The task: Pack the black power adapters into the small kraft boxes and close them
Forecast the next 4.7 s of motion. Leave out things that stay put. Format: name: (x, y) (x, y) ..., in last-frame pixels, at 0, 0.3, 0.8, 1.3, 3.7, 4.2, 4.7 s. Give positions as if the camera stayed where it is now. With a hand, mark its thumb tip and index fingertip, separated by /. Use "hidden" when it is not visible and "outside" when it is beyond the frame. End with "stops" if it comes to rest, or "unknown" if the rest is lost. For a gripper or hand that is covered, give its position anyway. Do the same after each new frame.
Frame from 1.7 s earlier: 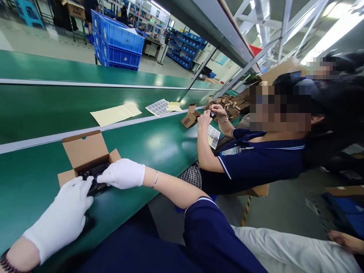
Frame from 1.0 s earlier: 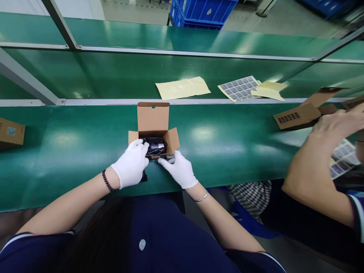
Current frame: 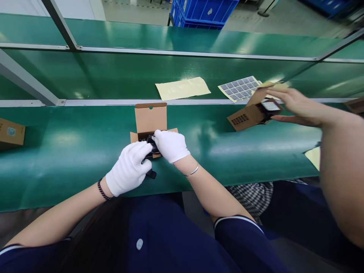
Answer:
small kraft box: (152, 136) (154, 133) (152, 132) (154, 131) (157, 143) (152, 155) (152, 154)
black power adapter with cord: (152, 146) (151, 142) (149, 142) (150, 141) hidden (153, 156) hidden
left hand: (141, 164)/(145, 166) (137, 161)/(140, 159) (136, 163)/(140, 160) (137, 139)/(142, 141) (150, 160)/(154, 154) (142, 163)/(144, 158) (139, 163)/(144, 153)
right hand: (154, 136)/(159, 139) (150, 149)/(151, 136) (153, 144)/(152, 128) (157, 142)/(151, 138) (157, 153)/(160, 150) (156, 146)/(158, 132) (162, 160)/(160, 147)

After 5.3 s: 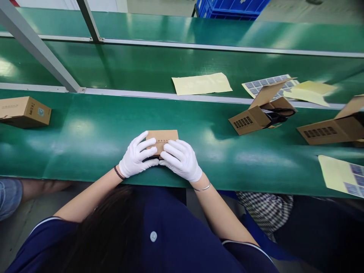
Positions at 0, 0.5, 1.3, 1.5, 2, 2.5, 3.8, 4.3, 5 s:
small kraft box: (162, 143) (162, 141) (49, 112) stops
small kraft box: (259, 115) (259, 115) (231, 121) (176, 128) (146, 133) (146, 129) (143, 125) (143, 126) (151, 121)
black power adapter with cord: (277, 114) (277, 114) (277, 114) (176, 136) (149, 144) (155, 141) (145, 133) (141, 136) (154, 128)
small black plastic part: hidden hidden hidden hidden hidden (166, 147) (159, 129) (143, 132) hidden
left hand: (155, 161)/(158, 151) (157, 159)/(159, 151) (112, 124)/(114, 107) (154, 144)/(157, 138) (143, 142)/(141, 143) (148, 138)/(145, 139) (140, 140)/(133, 126) (133, 141)/(118, 124) (147, 141)/(150, 133)
right hand: (161, 162)/(160, 156) (161, 154)/(172, 140) (212, 124)/(213, 122) (170, 141)/(168, 133) (153, 146)/(157, 147) (166, 154)/(175, 156) (151, 129)/(156, 135) (146, 136)/(145, 140) (166, 115)/(161, 113)

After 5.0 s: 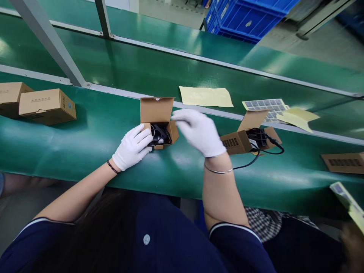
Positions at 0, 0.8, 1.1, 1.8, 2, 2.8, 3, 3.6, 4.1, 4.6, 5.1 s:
small kraft box: (158, 127) (155, 133) (155, 134) (154, 131) (152, 127) (91, 114) (66, 109) stops
small kraft box: (246, 140) (246, 140) (246, 140) (246, 140) (246, 140) (235, 139) (189, 140) (154, 139) (157, 141) (156, 139) (156, 142)
black power adapter with cord: (258, 139) (258, 139) (258, 139) (258, 139) (258, 139) (258, 139) (197, 144) (156, 147) (163, 149) (165, 153) (160, 153)
small black plastic part: hidden hidden hidden hidden hidden hidden hidden (163, 142) (193, 140) (190, 143) (187, 145)
left hand: (151, 147)/(155, 139) (146, 143)/(144, 135) (147, 148)/(149, 143) (149, 146)/(149, 137) (147, 145)/(149, 137) unknown
right hand: (174, 123)/(169, 121) (163, 142)/(160, 134) (156, 152)/(157, 140) (153, 144)/(149, 141) (154, 137)/(159, 124) (254, 131)/(249, 131) (204, 136)/(202, 132) (156, 147)/(164, 144) (182, 143)/(186, 138) (164, 141)/(148, 134) (158, 146)/(152, 128)

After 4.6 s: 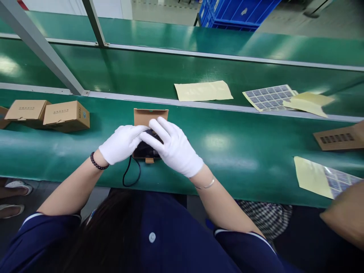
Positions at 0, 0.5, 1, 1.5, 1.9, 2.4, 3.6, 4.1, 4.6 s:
small kraft box: (151, 138) (152, 141) (151, 141) (157, 140) (158, 139) (156, 141) (159, 139) stops
black power adapter with cord: (147, 147) (147, 149) (146, 147) (150, 150) (155, 150) (151, 150) (158, 151) stops
left hand: (143, 135)/(149, 132) (146, 129)/(147, 130) (138, 136)/(143, 135) (142, 147)/(142, 151) (150, 145)/(151, 146) (120, 157)/(121, 155) (151, 143)/(150, 145) (148, 149)/(149, 149) (148, 141)/(149, 142)
right hand: (159, 140)/(144, 133) (156, 145)/(148, 128) (156, 143)/(157, 143) (159, 144)/(160, 147) (162, 144)/(160, 145) (163, 147)/(157, 143) (163, 144)/(168, 144) (165, 142)/(164, 142) (162, 145)/(161, 143)

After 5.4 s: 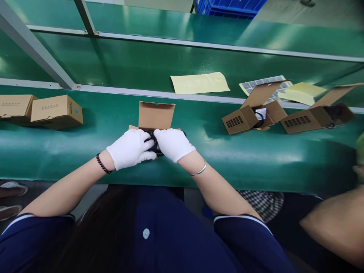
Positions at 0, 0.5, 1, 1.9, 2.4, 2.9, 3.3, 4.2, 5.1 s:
small kraft box: (155, 130) (155, 131) (154, 132) (153, 129) (160, 123) (161, 123) (164, 125) (163, 131) (162, 131)
black power adapter with cord: (153, 142) (159, 141) (156, 141) (150, 138) (150, 138) (158, 133) (158, 137) hidden hidden
small black plastic part: (184, 133) (184, 134) (163, 137) (159, 135) (160, 128) hidden hidden hidden hidden
left hand: (155, 154)/(149, 148) (159, 156)/(150, 147) (158, 155)/(154, 144) (144, 151)/(137, 129) (158, 143)/(144, 114) (156, 142)/(151, 117) (157, 145)/(156, 124) (149, 140)/(150, 129) (156, 152)/(154, 136)
right hand: (160, 138)/(158, 139) (181, 136)/(182, 126) (164, 139)/(158, 131) (161, 132)/(157, 129) (162, 135)/(158, 125) (165, 126)/(158, 122) (162, 128)/(158, 126) (171, 138)/(167, 128) (161, 147)/(157, 144)

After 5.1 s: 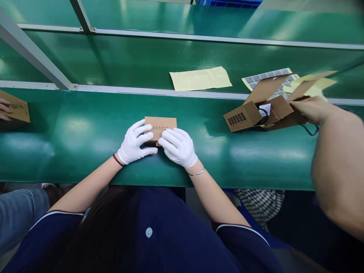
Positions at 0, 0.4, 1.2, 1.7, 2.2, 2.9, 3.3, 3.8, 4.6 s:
small kraft box: (160, 130) (160, 130) (79, 115) (32, 113) stops
small kraft box: (253, 112) (253, 112) (237, 115) (180, 126) (159, 129) (158, 128) (160, 129) (164, 127) (164, 127)
black power adapter with cord: (264, 112) (264, 112) (264, 112) (170, 134) (156, 139) (156, 136) (157, 139) (164, 138) (161, 140)
left hand: (156, 151)/(153, 136) (158, 148)/(152, 135) (107, 117)/(105, 124) (151, 135)/(147, 115) (147, 134)/(148, 133) (150, 136)/(149, 141) (143, 132)/(144, 133) (157, 132)/(156, 131) (154, 142)/(150, 142)
right hand: (161, 147)/(157, 143) (160, 144)/(156, 141) (230, 119)/(245, 111) (174, 135)/(169, 127) (167, 137)/(167, 133) (163, 126)/(161, 122) (167, 129)/(163, 131) (166, 133)/(159, 128) (163, 143)/(158, 138)

